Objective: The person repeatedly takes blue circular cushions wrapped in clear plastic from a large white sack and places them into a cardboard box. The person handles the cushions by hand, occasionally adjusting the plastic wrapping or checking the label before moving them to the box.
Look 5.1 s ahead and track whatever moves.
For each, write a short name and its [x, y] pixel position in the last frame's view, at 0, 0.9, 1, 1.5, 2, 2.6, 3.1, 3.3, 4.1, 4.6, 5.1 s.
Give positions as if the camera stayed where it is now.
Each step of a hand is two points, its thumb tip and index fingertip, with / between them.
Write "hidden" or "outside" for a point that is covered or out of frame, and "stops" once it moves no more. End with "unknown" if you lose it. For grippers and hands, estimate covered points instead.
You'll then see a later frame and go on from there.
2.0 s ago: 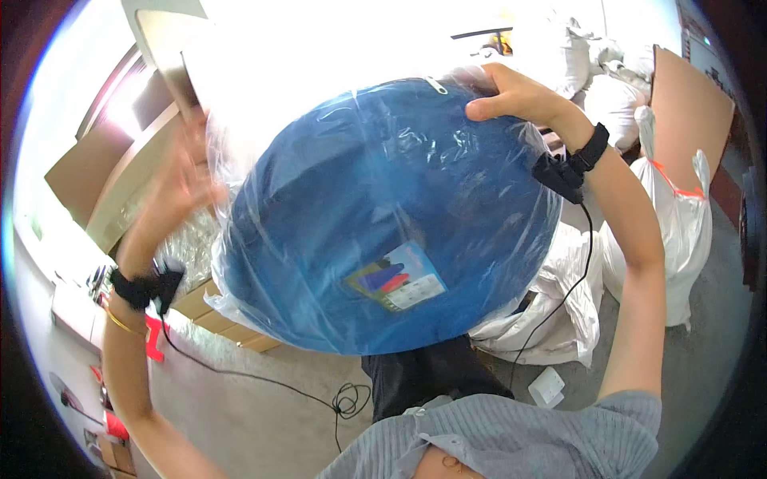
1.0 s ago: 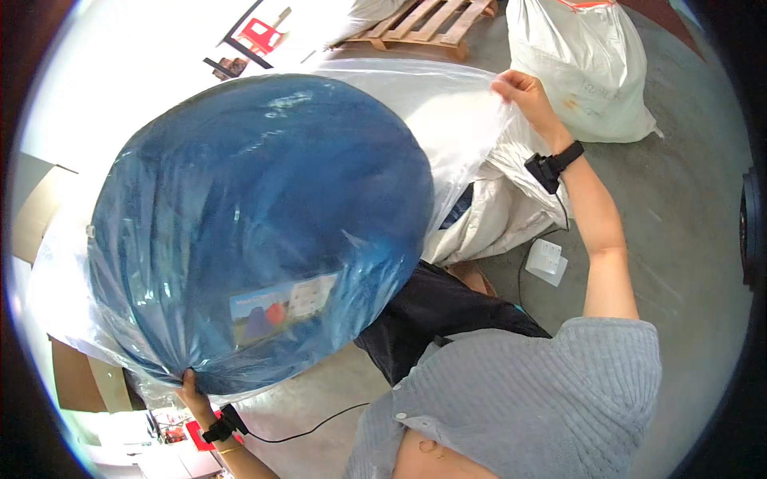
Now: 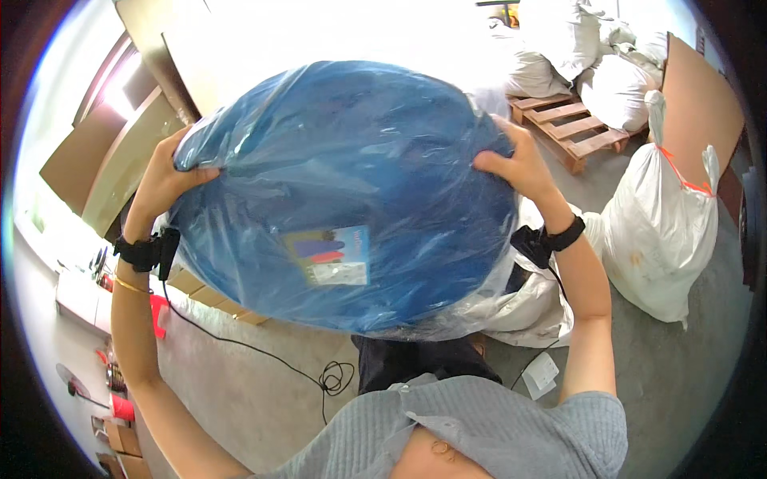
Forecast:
blue round cushion in clear plastic: [345, 198] [351, 201] [348, 201] [354, 204] [320, 220] [347, 210] [346, 196] [355, 195] [369, 198] [365, 207] [365, 210]
left hand: [217, 175]/[214, 128] [198, 218]/[214, 200] [194, 236]/[210, 214] [249, 291]/[254, 277] [125, 247]/[134, 221] [197, 282]/[212, 239] [226, 255]/[221, 249] [209, 257]/[204, 249] [215, 265]/[220, 256] [212, 282]/[222, 267] [210, 285]/[220, 268]
right hand: [476, 157]/[479, 124] [553, 81]/[538, 93] [536, 56]/[520, 70] [502, 54]/[493, 62] [512, 56]/[504, 61] [544, 60]/[531, 74] [509, 52]/[486, 67] [524, 74]/[496, 88] [502, 201]/[517, 151] [502, 159]/[516, 131] [518, 146]/[532, 139]

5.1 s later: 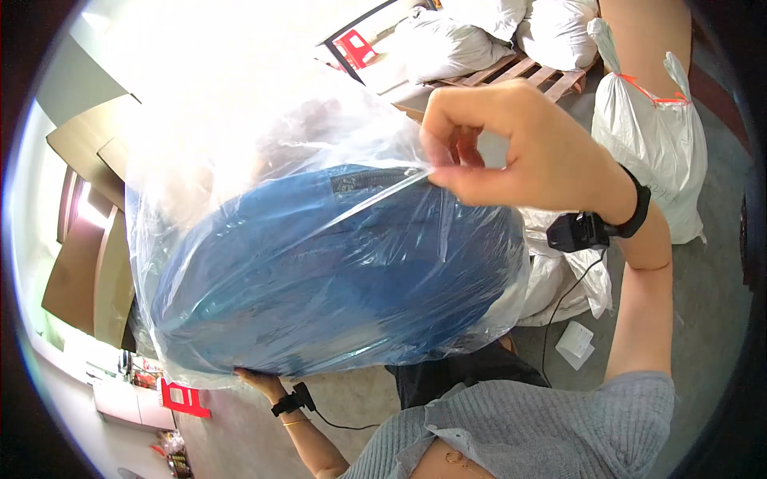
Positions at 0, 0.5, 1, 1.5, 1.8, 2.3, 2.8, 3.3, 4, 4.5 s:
blue round cushion in clear plastic: [336, 266] [335, 278] [332, 268] [332, 253] [336, 267] [337, 311] [336, 298] [338, 288] [335, 289] [332, 272]
left hand: [230, 369]/[234, 349] [231, 375]/[234, 352] [230, 370]/[234, 350] [198, 350]/[206, 343] [182, 352]/[185, 340] [190, 353]/[196, 340] [194, 345]/[195, 333] [191, 341]/[196, 326] stops
right hand: [444, 177]/[461, 159] [446, 239]/[451, 183] [452, 197]/[460, 175] [451, 151]/[451, 140] [455, 158]/[445, 144] [414, 269]/[387, 226] [408, 266]/[357, 259] [404, 258]/[390, 230] [503, 270]/[516, 255] [459, 238]/[465, 224]

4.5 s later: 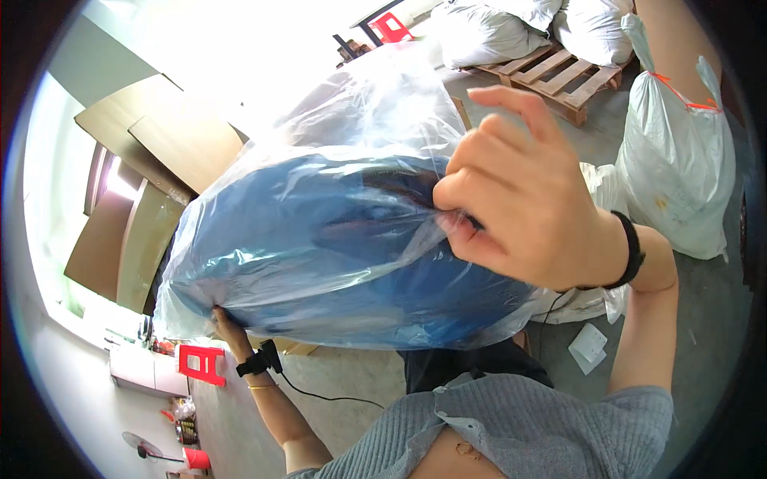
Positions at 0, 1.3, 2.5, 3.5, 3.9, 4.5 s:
blue round cushion in clear plastic: [348, 249] [362, 247] [378, 242] [404, 200] [403, 215] [448, 272]
left hand: [210, 305]/[217, 298] [209, 300]/[217, 293] [219, 301]/[225, 292] [293, 337]/[289, 326] [300, 335]/[303, 325] [358, 344]/[361, 338]
right hand: [457, 220]/[460, 205] [520, 189]/[525, 194] [519, 259]/[519, 200] [564, 136]/[547, 128] [543, 189]/[539, 160] [526, 242]/[529, 236]

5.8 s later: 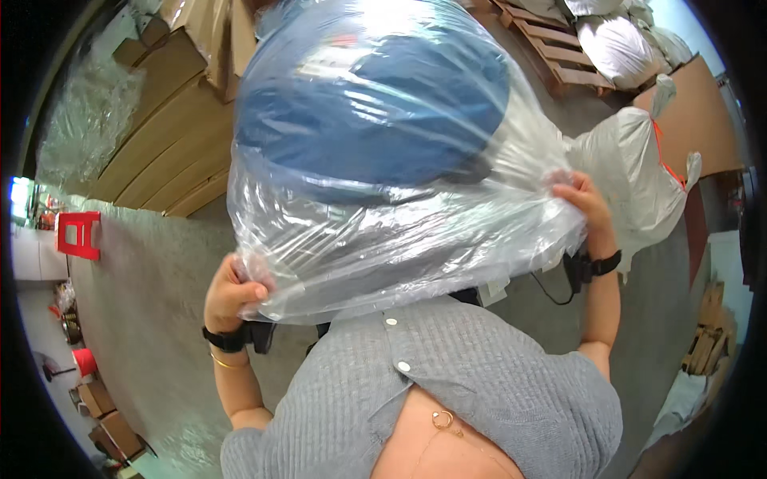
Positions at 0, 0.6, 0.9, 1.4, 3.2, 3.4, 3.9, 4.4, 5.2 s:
blue round cushion in clear plastic: [374, 108] [356, 104] [343, 99] [366, 110] [358, 97] [362, 97] [358, 97] [367, 97] [354, 101]
white sheet of labels: [494, 291] [494, 291] [514, 286] [584, 271] [371, 183] [365, 210] [349, 192] [494, 203] [478, 279]
small white sticker label: hidden hidden hidden hidden [362, 86] [328, 25] [297, 55] stops
left hand: [264, 290]/[263, 279] [258, 267]/[242, 244] [313, 263]/[308, 250] [395, 223]/[412, 193] [357, 187]/[360, 182] [367, 204]/[371, 200] [350, 193]/[358, 185] [385, 199]/[390, 166] [231, 162]/[221, 156]
right hand: [556, 191]/[547, 182] [522, 385]/[517, 384] [503, 302]/[489, 302] [571, 283]/[569, 284] [394, 74]/[391, 67] [343, 21]/[347, 22] [326, 65]/[345, 60] [520, 214]/[514, 204] [512, 209]/[507, 213]

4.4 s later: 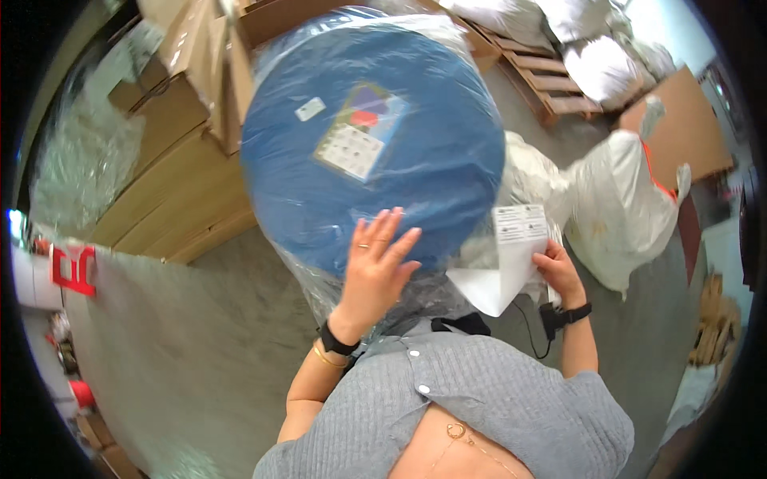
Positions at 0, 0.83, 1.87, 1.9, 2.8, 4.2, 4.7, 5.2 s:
blue round cushion in clear plastic: [374, 150] [360, 150] [373, 101] [384, 103] [383, 114] [375, 157] [371, 151] [340, 107]
white sheet of labels: [509, 257] [481, 306] stops
small white sticker label: [310, 109] [310, 109] [315, 123] [333, 123] [350, 109] [307, 114] [305, 107] [329, 58]
left hand: [409, 263]/[416, 234] [240, 220]/[228, 212] [195, 199]/[188, 180] [191, 201]/[187, 182] [307, 259]/[299, 242] [318, 347]/[317, 320] [262, 207]/[276, 215] [302, 79]/[286, 52]
right hand: [529, 259]/[522, 250] [517, 250]/[512, 254] [585, 139]/[572, 117] [586, 139]/[574, 120] [530, 195]/[530, 180] [547, 254]/[541, 244] [488, 148]/[486, 148] [475, 162]/[452, 154]

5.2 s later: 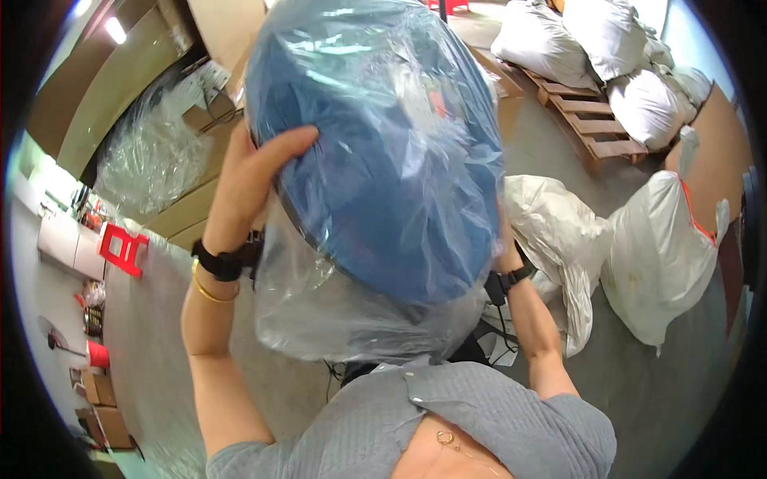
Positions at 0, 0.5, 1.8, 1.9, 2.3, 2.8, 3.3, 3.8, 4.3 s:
blue round cushion in clear plastic: [378, 150] [355, 165] [374, 89] [387, 99] stops
small white sticker label: [363, 111] [398, 37] hidden hidden hidden hidden hidden hidden hidden
blue round cushion in clear plastic: hidden hidden [506, 257] [506, 257] [506, 257] [509, 290] [513, 290] [517, 294] [519, 294]
left hand: [303, 132]/[301, 110] [238, 152]/[238, 136] [399, 101]/[407, 97] [437, 121]/[442, 119] [384, 244]/[389, 236] [361, 261]/[368, 250] [364, 262]/[372, 251] [364, 261]/[372, 252] [365, 255]/[375, 247]
right hand: [497, 205]/[478, 197] [522, 225]/[496, 210] [526, 125]/[519, 122] [529, 210]/[527, 210] [509, 302]/[511, 300] [515, 322]/[519, 321] [524, 316]/[540, 314] [528, 309]/[537, 312] [541, 314]/[535, 311]

